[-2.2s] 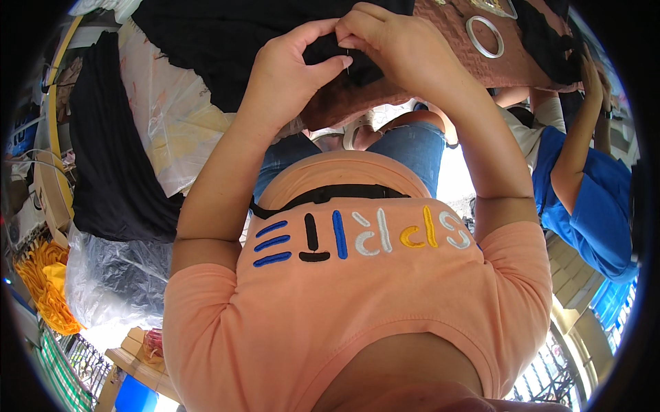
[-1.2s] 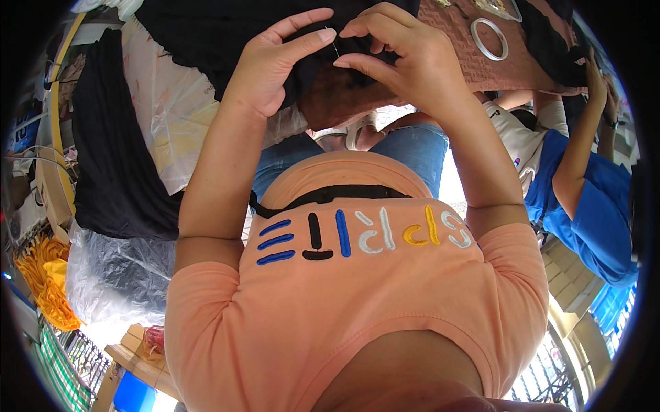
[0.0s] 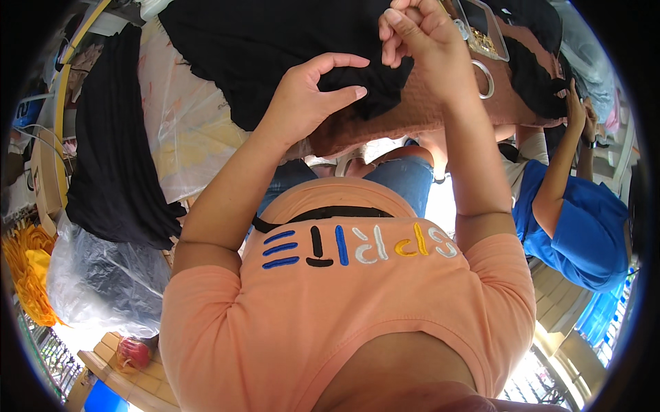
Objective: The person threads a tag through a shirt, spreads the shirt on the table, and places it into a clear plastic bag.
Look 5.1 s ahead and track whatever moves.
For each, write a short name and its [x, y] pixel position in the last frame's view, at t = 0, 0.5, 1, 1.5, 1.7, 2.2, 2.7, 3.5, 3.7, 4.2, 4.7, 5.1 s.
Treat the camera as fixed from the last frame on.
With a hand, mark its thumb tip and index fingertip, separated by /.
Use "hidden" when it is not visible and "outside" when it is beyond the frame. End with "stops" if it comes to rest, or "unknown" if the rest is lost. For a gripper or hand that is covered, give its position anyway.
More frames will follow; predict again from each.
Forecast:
yellow-green thread snips: hidden hidden hidden hidden [456, 8] [379, 78] [377, 80] [500, 37] [495, 10] [443, 4] [436, 10] hidden
left hand: [362, 96]/[363, 71] [359, 101]/[362, 93] [339, 84]/[340, 82] [339, 87]/[340, 84] [335, 77]/[338, 77] [340, 66]/[350, 68] [344, 69]/[353, 70] [309, 79]/[304, 74] [303, 83]/[299, 80] [307, 78]/[302, 73] [275, 48]/[286, 46] [328, 86]/[335, 68]
right hand: [395, 4]/[395, 8] outside [441, 4]/outside [459, 10]/[464, 11] outside/[457, 3] [376, 92]/[379, 84] [370, 91]/[376, 81] [501, 29]/[499, 24] outside outside [366, 50]/[354, 61] [386, 41]/[378, 39]

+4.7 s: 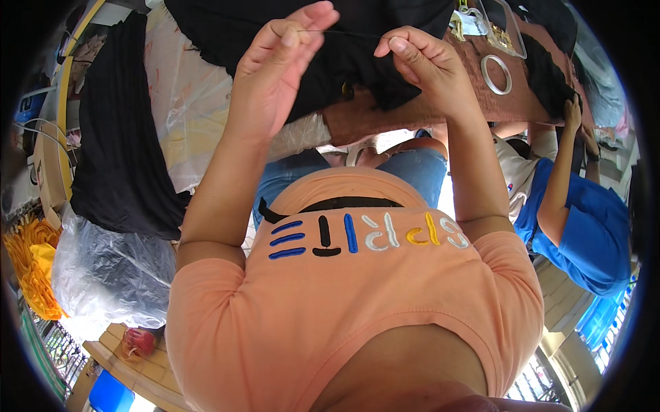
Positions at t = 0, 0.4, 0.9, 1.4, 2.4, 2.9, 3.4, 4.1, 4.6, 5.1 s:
sewing needle: hidden hidden hidden [373, 75] [366, 75] [374, 70] [369, 67] [375, 69] [364, 58] [386, 75]
left hand: [294, 36]/[306, 34] [348, 77]/[355, 58] [355, 74]/[359, 65] [357, 75]/[362, 71] [360, 82]/[354, 73] [372, 92]/[372, 75] [357, 60]/[358, 55] [368, 79]/[372, 76] [349, 61]/[359, 58] [373, 86]/[381, 84]
right hand: [388, 41]/[374, 52] [406, 32]/[397, 30] [404, 59]/[397, 47] [381, 87]/[374, 67] [384, 84]/[377, 75] [388, 82]/[380, 69] [372, 83]/[369, 72] [386, 60]/[387, 52] [376, 82]/[384, 58] [398, 73]/[392, 64]

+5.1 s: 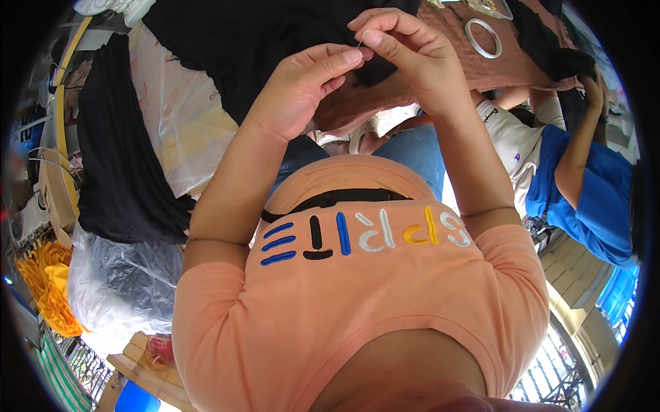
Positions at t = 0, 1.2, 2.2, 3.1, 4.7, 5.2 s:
black shirt: [258, 29] [258, 29] [258, 29] [227, 28] [237, 23] [266, 65]
left hand: [347, 58]/[358, 56] [321, 95]/[324, 87] [327, 91]/[327, 84] unknown
right hand: [370, 39]/[362, 32] outside outside [273, 161]/[264, 142] unknown

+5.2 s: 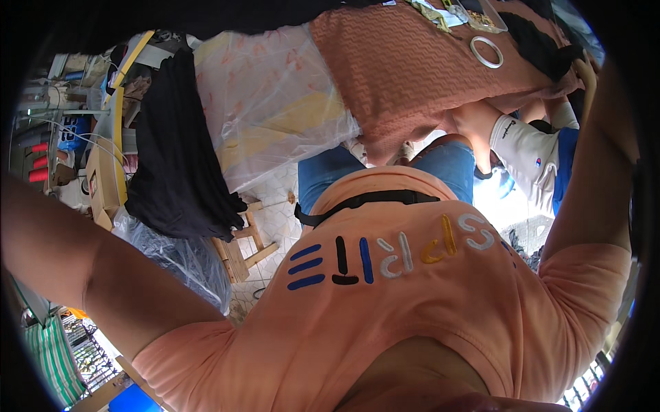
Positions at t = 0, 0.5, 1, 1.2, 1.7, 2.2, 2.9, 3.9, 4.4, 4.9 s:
black shirt: [324, 75] [356, 121] [351, 105] [349, 100] [349, 100] [349, 100] [342, 88] [352, 107] [336, 96] [314, 82]
white tape strip: hidden [452, 38] [396, 82] [387, 74] [387, 74] [387, 74] [383, 70] [395, 89] [383, 73] [366, 51]

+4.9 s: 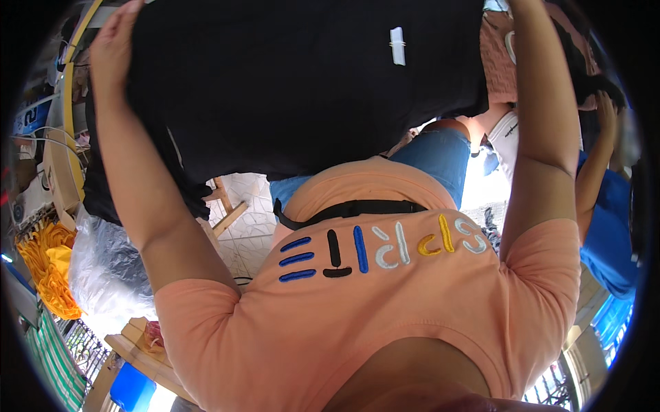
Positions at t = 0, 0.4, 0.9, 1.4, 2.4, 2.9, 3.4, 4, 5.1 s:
black shirt: [304, 77] [310, 60] [321, 51] [301, 81] stops
white tape strip: [397, 46] [382, 27] [383, 39] [383, 39] [381, 36] [381, 37] [409, 25] [429, 69] [521, 108]
left hand: [124, 17]/[131, 14] outside [209, 8]/[204, 11] [250, 19]/outside [391, 95]/[368, 43] [389, 94]/[367, 43] [385, 81]/[362, 42] [420, 73]/[421, 63] [352, 30]/[360, 18]
right hand: outside outside outside outside [395, 44]/[401, 39] [393, 44]/[403, 38] [432, 35]/[437, 30] [436, 88]/[438, 83] [515, 69]/[522, 72]

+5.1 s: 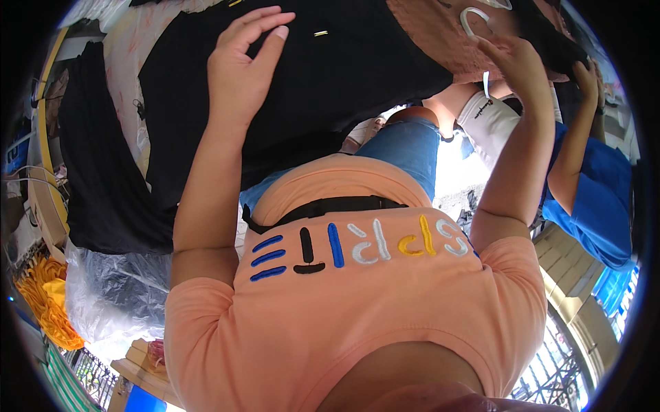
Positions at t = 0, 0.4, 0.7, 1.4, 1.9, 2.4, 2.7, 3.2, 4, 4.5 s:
black shirt: [299, 82] [299, 82] [299, 82] [209, 65] [244, 52] [269, 44] [248, 47] [120, 73] [277, 207] [284, 99]
left hand: [280, 34]/[287, 19] [306, 54]/[307, 29] [223, 54]/[205, 32] unknown
right hand: [472, 43]/[481, 45] [330, 31]/[329, 23] [374, 27]/[390, 16] unknown

